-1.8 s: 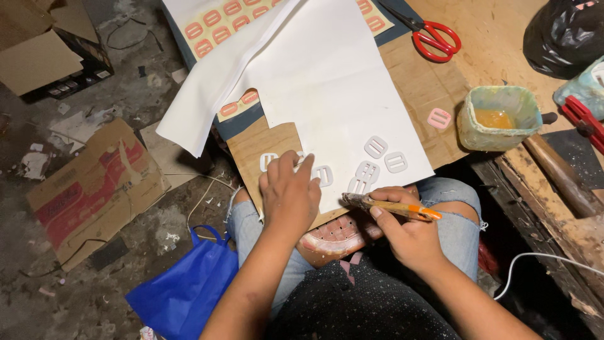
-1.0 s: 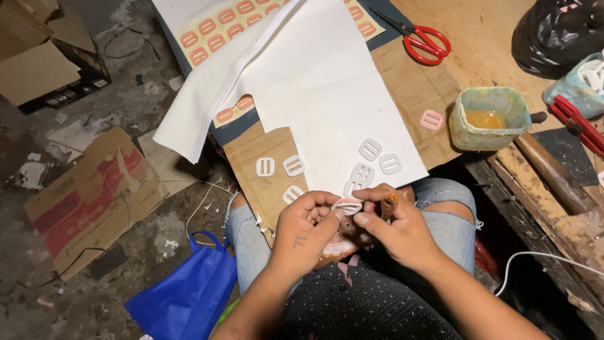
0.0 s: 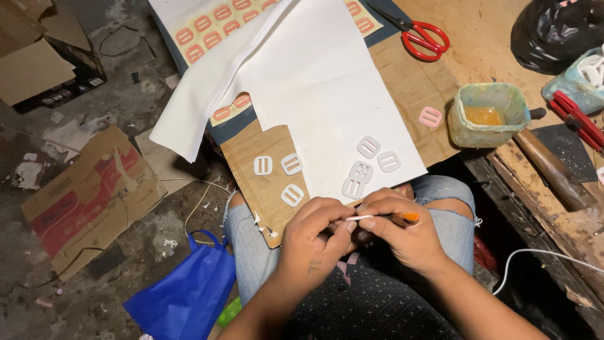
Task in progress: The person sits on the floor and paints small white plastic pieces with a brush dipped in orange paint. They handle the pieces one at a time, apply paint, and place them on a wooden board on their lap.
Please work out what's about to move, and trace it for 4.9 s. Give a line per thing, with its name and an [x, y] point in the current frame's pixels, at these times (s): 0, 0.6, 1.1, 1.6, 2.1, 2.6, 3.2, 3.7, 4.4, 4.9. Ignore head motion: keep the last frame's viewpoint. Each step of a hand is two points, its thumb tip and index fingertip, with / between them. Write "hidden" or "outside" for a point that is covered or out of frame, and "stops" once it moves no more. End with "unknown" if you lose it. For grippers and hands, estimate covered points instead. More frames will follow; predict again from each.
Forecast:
orange-handled brush: [400, 218] [407, 209] [379, 227] [373, 233] [375, 232] [376, 226] [372, 188] [361, 191] [370, 201] [346, 222]
white plastic buckle: [359, 217] [329, 201] [324, 200] [330, 195] [329, 200] [323, 199] [310, 195] [299, 195] [296, 189] [305, 199]
white plastic buckle: [353, 188] [353, 188] [353, 188] [353, 188] [353, 188] [353, 188] [353, 188] [347, 188] [347, 208] [334, 232]
left hand: [349, 224]/[349, 211] [322, 205]/[322, 199] [319, 206]/[320, 196] [321, 207]/[328, 194] [319, 206]/[321, 199] [312, 201]/[312, 196] [298, 200]/[298, 194] [289, 204]/[288, 193] [295, 200]/[285, 191] [307, 222]/[300, 218]
right hand: [366, 224]/[363, 217] [389, 208]/[379, 188] [362, 230]/[361, 218] [359, 235]/[351, 222] [364, 239]/[356, 230] [360, 230]/[359, 220] [367, 199]/[368, 176] [362, 202]/[357, 177] [357, 209]/[355, 200] [344, 231]/[331, 214]

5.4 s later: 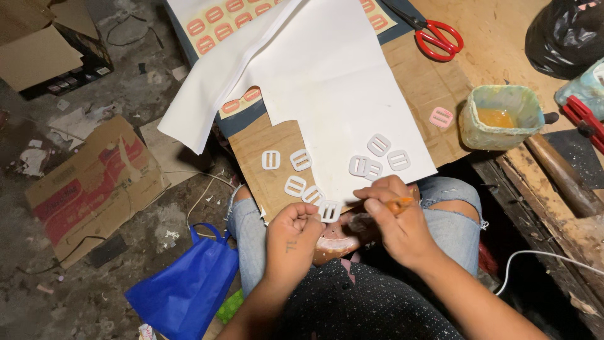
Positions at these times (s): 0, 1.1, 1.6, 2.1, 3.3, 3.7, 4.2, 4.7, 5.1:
orange-handled brush: [389, 208] [373, 233] [372, 240] [379, 177] [392, 202] [376, 216] [369, 234] [379, 229] [392, 212]
white plastic buckle: [360, 166] [360, 166] [360, 166] [360, 166] [325, 204] [328, 206] [327, 202] [324, 204] [325, 208]
left hand: [319, 218]/[320, 209] [318, 216]/[317, 210] [310, 210]/[311, 206] [317, 212]/[314, 209] [322, 213]/[323, 202] [323, 219]/[326, 208] [322, 217]/[329, 201] [314, 211]/[320, 203] [315, 214]/[320, 206]
right hand: [371, 202]/[359, 195] [361, 239]/[356, 227] [359, 243]/[355, 230] [379, 186]/[374, 168] [371, 198]/[366, 185] [358, 222]/[357, 209] [358, 239]/[349, 226] [365, 231]/[362, 221] [375, 217]/[374, 205]

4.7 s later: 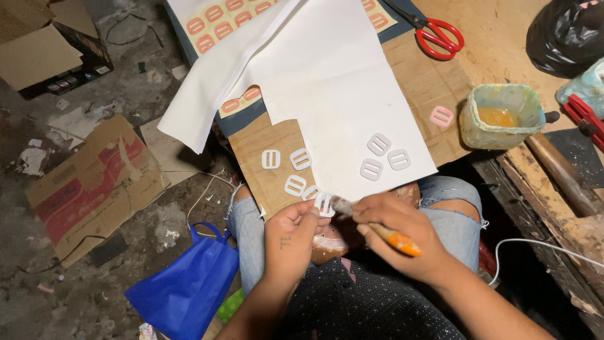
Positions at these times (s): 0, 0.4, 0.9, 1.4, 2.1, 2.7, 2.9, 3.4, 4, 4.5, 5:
orange-handled brush: [379, 229] [392, 212] [394, 185] [382, 171] [383, 201] [396, 207] [387, 213] [375, 226] [372, 247] [379, 230] [371, 238]
white plastic buckle: [325, 204] [326, 207] [272, 190] [272, 195] [273, 202] stops
white plastic buckle: [371, 169] [371, 169] [371, 169] [368, 171] [352, 201] [326, 209] [325, 209] [326, 205] [320, 208] [323, 210] [328, 205]
left hand: [314, 211]/[320, 202] [315, 213]/[321, 206] [264, 197]/[262, 192] [262, 201]/[258, 196] [258, 211]/[255, 203] [322, 219]/[330, 206] [324, 218]/[330, 207] [325, 219]/[329, 204] [314, 213]/[320, 197] stops
right hand: [365, 231]/[362, 220] [375, 216]/[374, 205] [398, 196]/[389, 175] [377, 182]/[386, 166] [370, 206]/[371, 194] [379, 204]/[371, 193] [374, 216]/[365, 206] [360, 233]/[357, 220] [363, 254]/[351, 241] [365, 232]/[361, 219] [356, 239]/[354, 227]

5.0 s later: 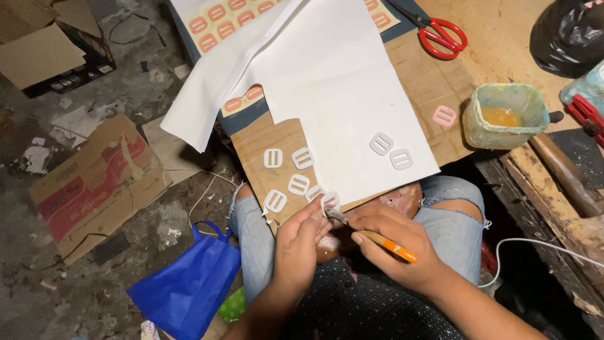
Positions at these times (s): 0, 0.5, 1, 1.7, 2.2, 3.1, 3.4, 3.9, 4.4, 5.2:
orange-handled brush: [374, 237] [390, 224] [410, 163] [393, 176] [478, 160] [554, 107] [426, 188] [400, 221] [403, 225] [451, 169]
white plastic buckle: [330, 204] [322, 201] [346, 189] hidden hidden [343, 186] stops
white plastic buckle: [401, 159] [401, 159] [400, 159] [384, 175] [360, 202] [354, 201] [357, 196] [348, 190] [342, 195] [363, 202]
left hand: [315, 215]/[324, 196] [313, 202]/[313, 187] [338, 192]/[345, 168] [356, 202]/[363, 180] [353, 206]/[353, 191] [343, 211]/[344, 203] [347, 206]/[349, 196] [338, 209]/[342, 193] [334, 203]/[338, 192] [349, 207]/[350, 193]
right hand: [358, 238]/[357, 226] [373, 224]/[375, 223] [404, 171]/[413, 152] [390, 183]/[391, 167] [449, 167]/[454, 153] [548, 108]/[548, 105] [422, 191]/[424, 180] [390, 230]/[392, 218] [395, 235]/[395, 222] [438, 166]/[440, 165]

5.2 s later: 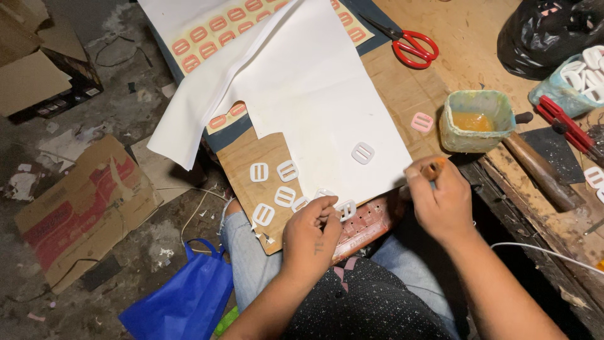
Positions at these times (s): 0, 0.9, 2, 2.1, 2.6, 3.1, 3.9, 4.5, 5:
orange-handled brush: [427, 174] [402, 166] [379, 214] [374, 222] [382, 217] [377, 240] [384, 234] [387, 216] [385, 228]
white plastic buckle: [345, 211] [340, 166] stops
white plastic buckle: [362, 153] [368, 170] [334, 196] [333, 192] [332, 203] [327, 197] [328, 198] [330, 197] [333, 202]
left hand: [333, 216]/[333, 202] [330, 177]/[332, 170] [331, 213]/[335, 191] [328, 211]/[336, 189] [324, 206]/[334, 198] [315, 201]/[323, 189] [316, 203]/[326, 193] [319, 203]/[327, 191] [323, 207]/[329, 196]
right hand: [415, 172]/[416, 171] [380, 174]/[384, 172] [370, 220]/[366, 209] [369, 231]/[363, 220] [375, 225]/[370, 214] [369, 248]/[364, 238] [379, 239]/[375, 232] [378, 221]/[378, 213] [381, 236]/[379, 225]

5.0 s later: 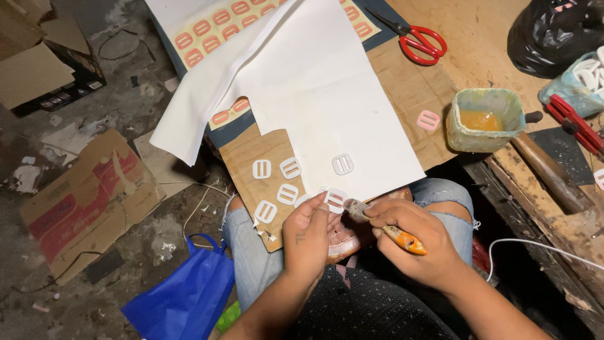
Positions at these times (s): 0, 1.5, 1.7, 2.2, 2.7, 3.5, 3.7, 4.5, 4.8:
orange-handled brush: [387, 229] [420, 147] [420, 138] [372, 238] [509, 94] [470, 171] [421, 190] [394, 231] [398, 227]
white plastic buckle: [335, 200] [351, 191] stops
pink and white plastic buckle: [428, 120] [421, 130] [418, 132] [357, 221] [339, 215] [346, 196] [351, 197] [343, 198] [342, 197]
left hand: [324, 206]/[330, 194] [336, 202]/[345, 197] [342, 212]/[348, 204] [351, 206]/[357, 193] [337, 213]/[332, 201] [337, 208]/[336, 195] [344, 209]/[343, 196] [335, 204]/[338, 197] [331, 204]/[334, 197]
right hand: [382, 236]/[380, 225] [414, 152]/[421, 126] [417, 147]/[428, 120] [378, 236]/[361, 215] [498, 98]/[512, 90] [463, 175]/[469, 162] [414, 192]/[418, 181] [389, 239]/[386, 230] [390, 234]/[387, 223]

